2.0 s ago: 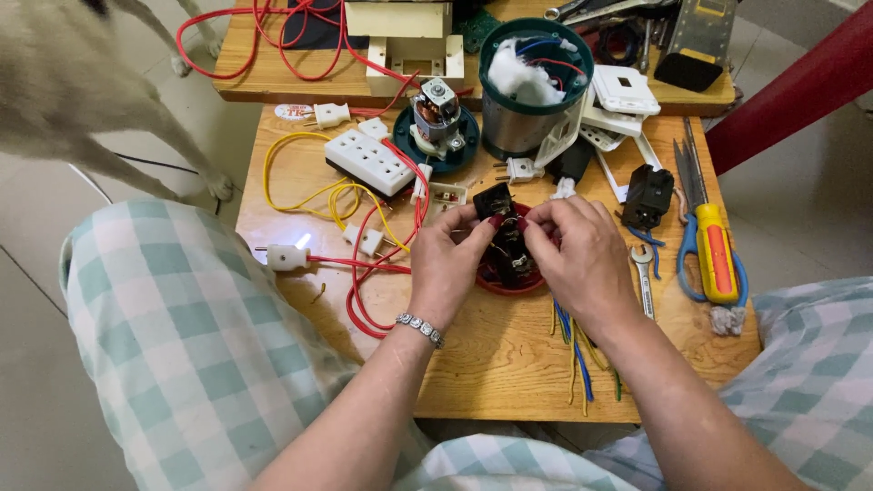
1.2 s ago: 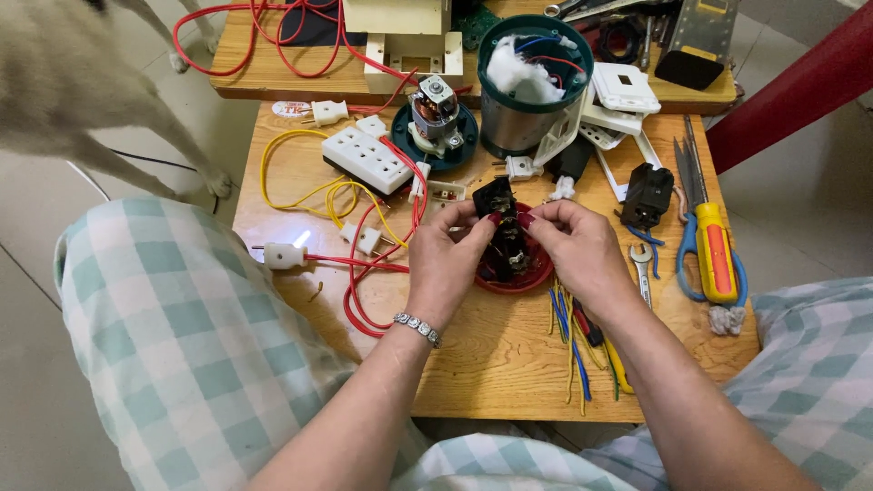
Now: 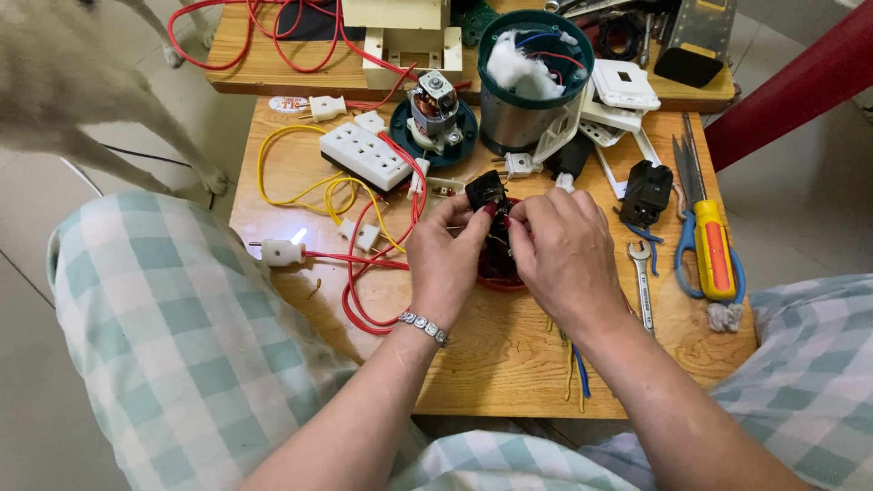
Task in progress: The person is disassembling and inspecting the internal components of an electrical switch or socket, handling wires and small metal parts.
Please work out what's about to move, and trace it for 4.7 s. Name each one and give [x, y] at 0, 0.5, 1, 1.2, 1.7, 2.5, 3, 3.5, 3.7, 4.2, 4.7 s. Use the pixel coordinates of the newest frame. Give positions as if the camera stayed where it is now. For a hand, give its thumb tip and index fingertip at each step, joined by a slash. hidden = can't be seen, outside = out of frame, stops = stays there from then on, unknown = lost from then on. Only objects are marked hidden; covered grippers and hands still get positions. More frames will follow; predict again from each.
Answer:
black electrical switch socket: [494, 218] [497, 215] [519, 224] [526, 218] [524, 219] [523, 221] [523, 221] [522, 219] [521, 218] [518, 221] [512, 227]
left hand: [487, 212]/[479, 202] [483, 211]/[482, 198] [492, 208]/[490, 197] [477, 205]/[471, 184] [505, 219]/[500, 198] [499, 218]/[504, 201] [494, 208]/[499, 203] [493, 207]/[497, 200] [492, 210]/[496, 202] [489, 209]/[494, 201] [487, 206]/[489, 202]
right hand: [516, 222]/[516, 222] [507, 222]/[507, 219] [544, 203]/[528, 209] [549, 191]/[537, 205] [549, 191]/[536, 206] [548, 194]/[537, 211] [546, 194]/[537, 211] [546, 195]/[531, 204] [546, 194]/[530, 202] [539, 197]/[523, 203] [531, 202]/[517, 210]

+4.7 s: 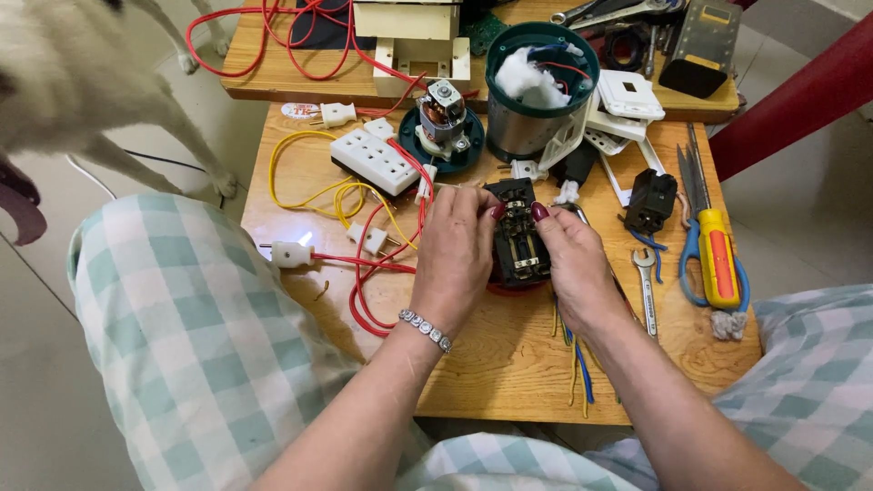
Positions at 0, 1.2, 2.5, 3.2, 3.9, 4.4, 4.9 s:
black electrical switch socket: [517, 232] [518, 234] [479, 198] [473, 195] stops
small orange screwdriver: hidden hidden [579, 267] [577, 225] [544, 227] [543, 230] [533, 236]
left hand: [492, 211]/[494, 207] [490, 216]/[469, 185] [470, 199]/[462, 195] [461, 202]/[458, 193] [467, 203]/[460, 194] stops
right hand: [536, 208]/[522, 215] [537, 208]/[525, 215] [624, 238]/[621, 229] [585, 261]/[591, 248] [566, 245]/[556, 233] [556, 244]/[551, 228] [563, 240]/[547, 242]

